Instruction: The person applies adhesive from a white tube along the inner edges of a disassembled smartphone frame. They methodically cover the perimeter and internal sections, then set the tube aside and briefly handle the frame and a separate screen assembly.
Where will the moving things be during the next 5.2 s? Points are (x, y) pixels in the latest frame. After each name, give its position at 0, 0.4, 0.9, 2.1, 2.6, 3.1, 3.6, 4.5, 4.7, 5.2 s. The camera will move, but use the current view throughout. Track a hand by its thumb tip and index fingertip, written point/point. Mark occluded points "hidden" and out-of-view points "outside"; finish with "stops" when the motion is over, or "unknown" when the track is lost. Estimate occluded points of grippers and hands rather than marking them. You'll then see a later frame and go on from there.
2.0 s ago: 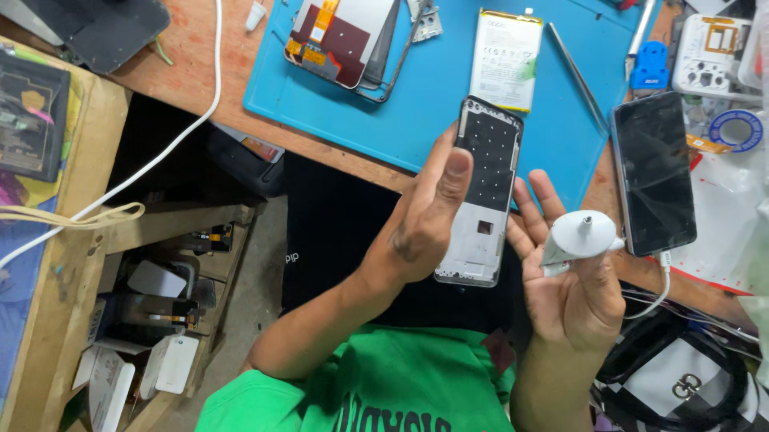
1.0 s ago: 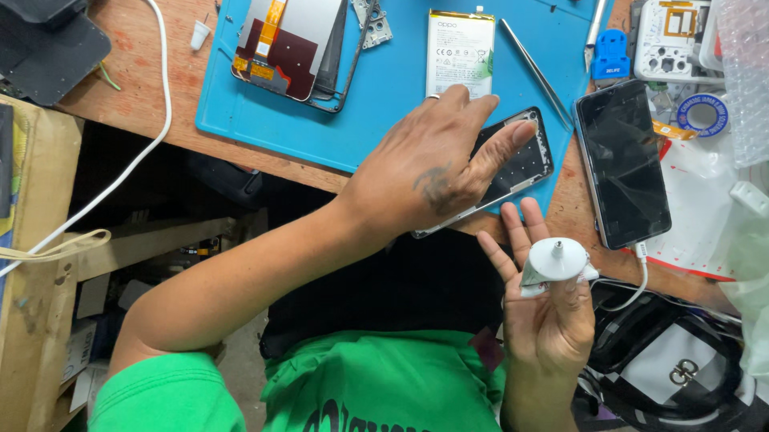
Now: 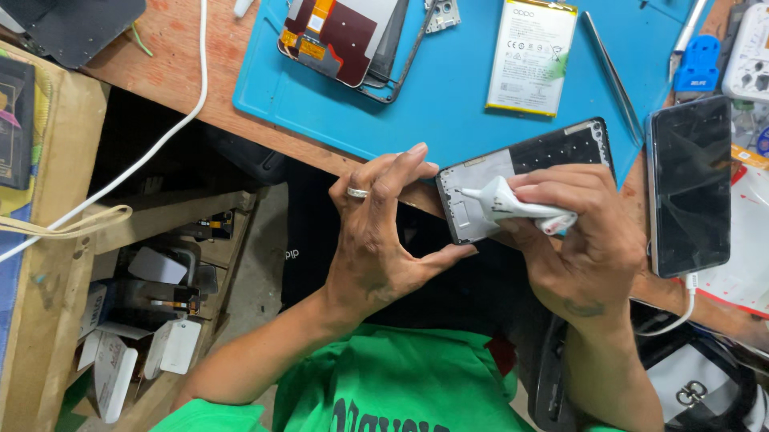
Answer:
white adhesive tube: (519, 206) (491, 202) (482, 200) (483, 202) (482, 202) (479, 204) (484, 204) (493, 201) stops
right hand: (501, 210)/(526, 190) (486, 212)/(500, 185) (486, 217)/(490, 185) (477, 210)/(491, 190) (475, 202)/(488, 187) (475, 209)/(486, 190) (477, 207)/(494, 194) (480, 207)/(500, 192) (484, 208)/(503, 193) (486, 201)/(506, 189)

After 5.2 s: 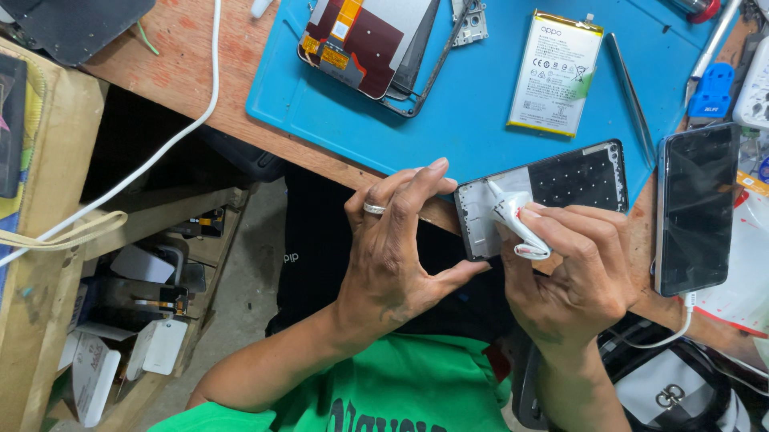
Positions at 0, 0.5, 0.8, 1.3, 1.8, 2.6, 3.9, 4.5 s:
black and silver phone frame: (542, 194) (541, 193) (542, 193) (543, 193) (544, 188) hidden (525, 201) (525, 200)
white adhesive tube: (515, 221) (513, 221) (521, 218) (526, 217) (534, 215) (536, 214) (550, 209) (552, 208)
right hand: (502, 220)/(527, 211) (499, 224)/(525, 214) (505, 219)/(530, 210) (506, 219)/(534, 210) (512, 219)/(541, 210) (514, 216)/(546, 208) (525, 210)/(557, 209) (527, 210)/(560, 206)

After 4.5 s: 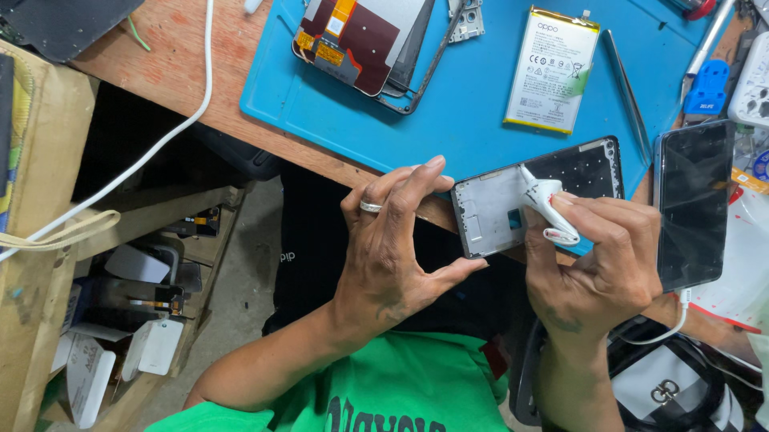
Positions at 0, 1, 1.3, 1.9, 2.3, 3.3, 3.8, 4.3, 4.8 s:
black and silver phone frame: (520, 199) (526, 199) (524, 198) (526, 198) (529, 198) (545, 205) (553, 213) (549, 239) (555, 221)
white adhesive tube: (548, 206) (556, 206) (553, 206) (558, 203) (561, 202) (728, 198) outside (732, 336) (676, 321)
left hand: (481, 271)/(432, 163) (483, 272)/(435, 164) (485, 272)/(436, 163) (485, 271)/(435, 165) (483, 271)/(435, 165) (478, 272)/(439, 165) (481, 272)/(446, 166) (465, 280)/(469, 140) (461, 229)/(510, 87)
right hand: (522, 209)/(556, 205) (531, 206)/(564, 204) (528, 209)/(562, 205) (533, 205)/(567, 204) (540, 202)/(570, 201) (706, 213)/(707, 183) outside/(761, 235) (760, 355)/(731, 320) (672, 337)/(693, 301)

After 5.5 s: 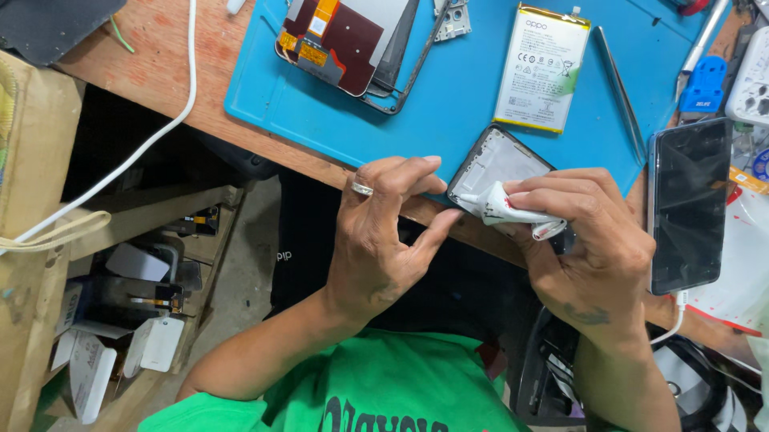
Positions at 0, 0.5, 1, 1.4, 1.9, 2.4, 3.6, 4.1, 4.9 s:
black and silver phone frame: (520, 176) (514, 174) (514, 175) (514, 174) (514, 172) (513, 171) (511, 165) stops
white adhesive tube: (511, 210) (503, 208) (503, 207) (501, 208) (501, 202) (502, 200) (506, 195) (506, 194) (509, 189)
right hand: (522, 221)/(522, 195) (504, 214)/(510, 193) (508, 215)/(510, 191) (513, 218)/(509, 190) (507, 213)/(511, 190) (507, 211)/(514, 189) (519, 211)/(518, 184) (516, 206)/(517, 182) (524, 203)/(522, 177)

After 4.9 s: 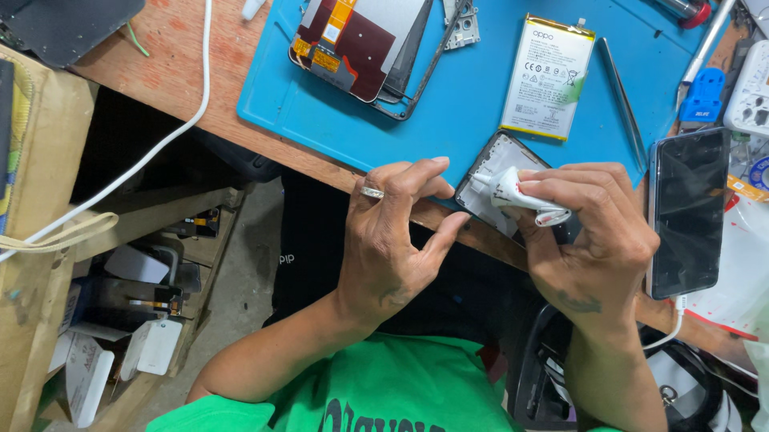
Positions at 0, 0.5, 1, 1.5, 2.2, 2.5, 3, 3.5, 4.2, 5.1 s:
black and silver phone frame: (519, 169) (519, 168) (512, 204) (506, 208) (511, 202) stops
white adhesive tube: (519, 196) (519, 195) (524, 191) (523, 194) (529, 184) (530, 183) (532, 181) (536, 175) (538, 175) (539, 168)
right hand: (532, 209)/(533, 184) (530, 208)/(532, 183) (525, 202)/(538, 180) (534, 205)/(540, 178) (522, 194)/(542, 171) (523, 191)/(545, 172) (518, 188)/(545, 173) (521, 183)/(552, 170) (522, 183)/(552, 169) (523, 173)/(551, 170)

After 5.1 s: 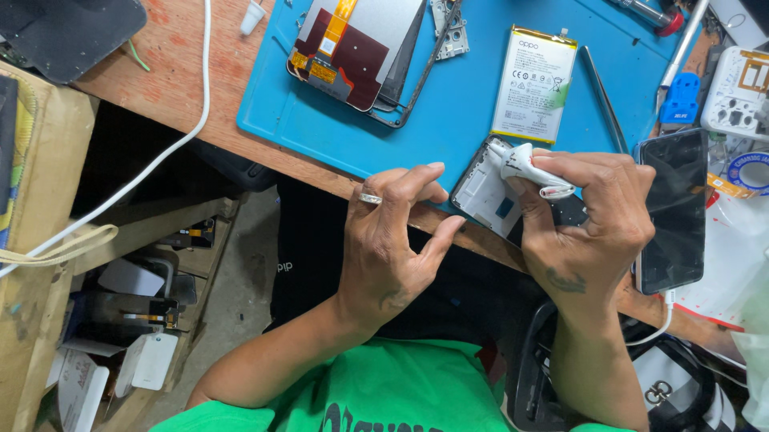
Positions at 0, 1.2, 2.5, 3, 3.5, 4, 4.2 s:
black and silver phone frame: (507, 199) (506, 204) (508, 205) (525, 210) (551, 214) (535, 227) (546, 232)
white adhesive tube: (529, 169) (528, 173) (532, 171) (599, 197) (705, 219) (615, 222) (639, 240)
left hand: (458, 222)/(437, 165) (459, 224)/(440, 158) (461, 224)/(440, 160) (461, 224)/(438, 158) (484, 299)/(475, 249) (516, 327)/(479, 236) (530, 338)/(502, 238)
right hand: (513, 174)/(539, 171) (509, 183)/(540, 172) (509, 177)/(541, 170) (571, 207)/(613, 203) (704, 221)/(682, 197) (627, 233)/(605, 203) (649, 248)/(624, 226)

